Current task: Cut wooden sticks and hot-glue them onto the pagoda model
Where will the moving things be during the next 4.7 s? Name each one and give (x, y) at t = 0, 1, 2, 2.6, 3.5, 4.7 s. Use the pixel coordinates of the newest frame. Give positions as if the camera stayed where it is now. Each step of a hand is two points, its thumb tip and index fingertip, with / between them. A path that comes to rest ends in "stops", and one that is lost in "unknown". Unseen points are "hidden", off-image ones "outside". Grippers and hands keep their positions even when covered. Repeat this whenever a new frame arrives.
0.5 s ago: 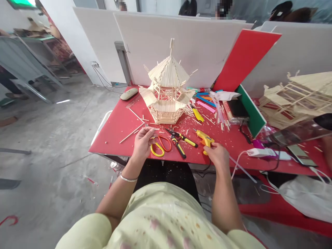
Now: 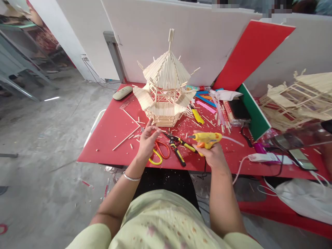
yellow hot glue gun: (207, 139) (160, 129) (188, 106) (184, 104) (182, 104) (182, 105)
short wooden stick piece: (161, 131) (149, 112) (158, 110) stops
left hand: (160, 129)/(158, 131) (151, 113)/(149, 113) (156, 114)/(156, 110) (156, 115)/(157, 112) stops
right hand: (195, 146)/(195, 141) (162, 136)/(158, 124) (186, 114)/(191, 114) (186, 112)/(192, 109) stops

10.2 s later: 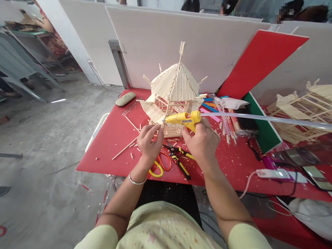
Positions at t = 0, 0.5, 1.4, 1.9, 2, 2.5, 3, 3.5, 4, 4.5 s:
yellow hot glue gun: (185, 119) (189, 123) (195, 128) (193, 129) (193, 129) stops
left hand: (161, 129)/(161, 126) (159, 132)/(159, 125) (158, 130)/(156, 133) (161, 130)/(159, 136) (162, 129)/(159, 135) stops
right hand: (188, 127)/(192, 124) (187, 128)/(193, 129) (184, 132)/(193, 137) (183, 133)/(191, 138) stops

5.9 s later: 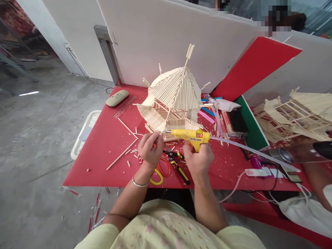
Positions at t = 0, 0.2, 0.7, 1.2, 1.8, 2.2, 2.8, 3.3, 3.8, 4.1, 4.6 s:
right hand: (189, 141)/(193, 142) (190, 142)/(194, 140) (191, 143)/(194, 141) (191, 140)/(196, 138) (188, 139)/(194, 136) (190, 139)/(196, 136) (189, 140)/(195, 136) (188, 140)/(195, 137) stops

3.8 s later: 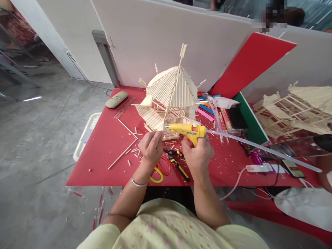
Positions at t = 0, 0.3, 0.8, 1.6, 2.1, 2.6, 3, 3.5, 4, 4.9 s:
scissors with yellow and red handles: (159, 166) (159, 166) (159, 166) (159, 166) (159, 166) (159, 166) (159, 166) (151, 164) stops
yellow hot glue gun: (188, 131) (188, 131) (187, 131) (207, 144) (223, 160) (213, 155) (206, 152) stops
left hand: (161, 136)/(164, 132) (164, 137)/(160, 131) (161, 136)/(161, 132) (155, 151)/(157, 146) (175, 176)/(175, 168) (168, 168)/(158, 180) (129, 163)/(131, 163) (133, 158)/(134, 158) (130, 157)/(131, 157) (128, 160)/(129, 160)
right hand: (188, 137)/(193, 135) (187, 137)/(191, 135) (186, 137)/(191, 135) (204, 154)/(206, 150) (221, 170)/(219, 167) unknown

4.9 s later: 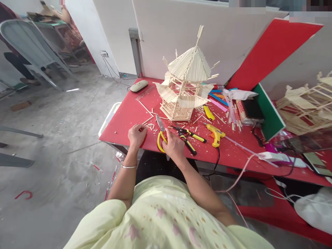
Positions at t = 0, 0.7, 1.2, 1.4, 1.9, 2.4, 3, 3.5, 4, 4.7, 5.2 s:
left hand: (145, 129)/(146, 130) (144, 130)/(143, 131) (147, 127)/(149, 129) (147, 128)/(147, 130) (141, 125)/(141, 125) (141, 125)/(142, 125) (140, 125)/(141, 126) (158, 118)/(159, 119) (175, 107)/(172, 110) (163, 97)/(163, 98) (161, 95)/(162, 96)
right hand: (166, 141)/(167, 128) (166, 140)/(167, 128) (166, 141)/(167, 128) (166, 141)/(167, 128) (165, 140)/(168, 128) (163, 139)/(167, 128) (162, 140)/(166, 131) (190, 120)/(193, 114) (191, 113)/(189, 110) (170, 112)/(176, 103) (168, 114)/(173, 104)

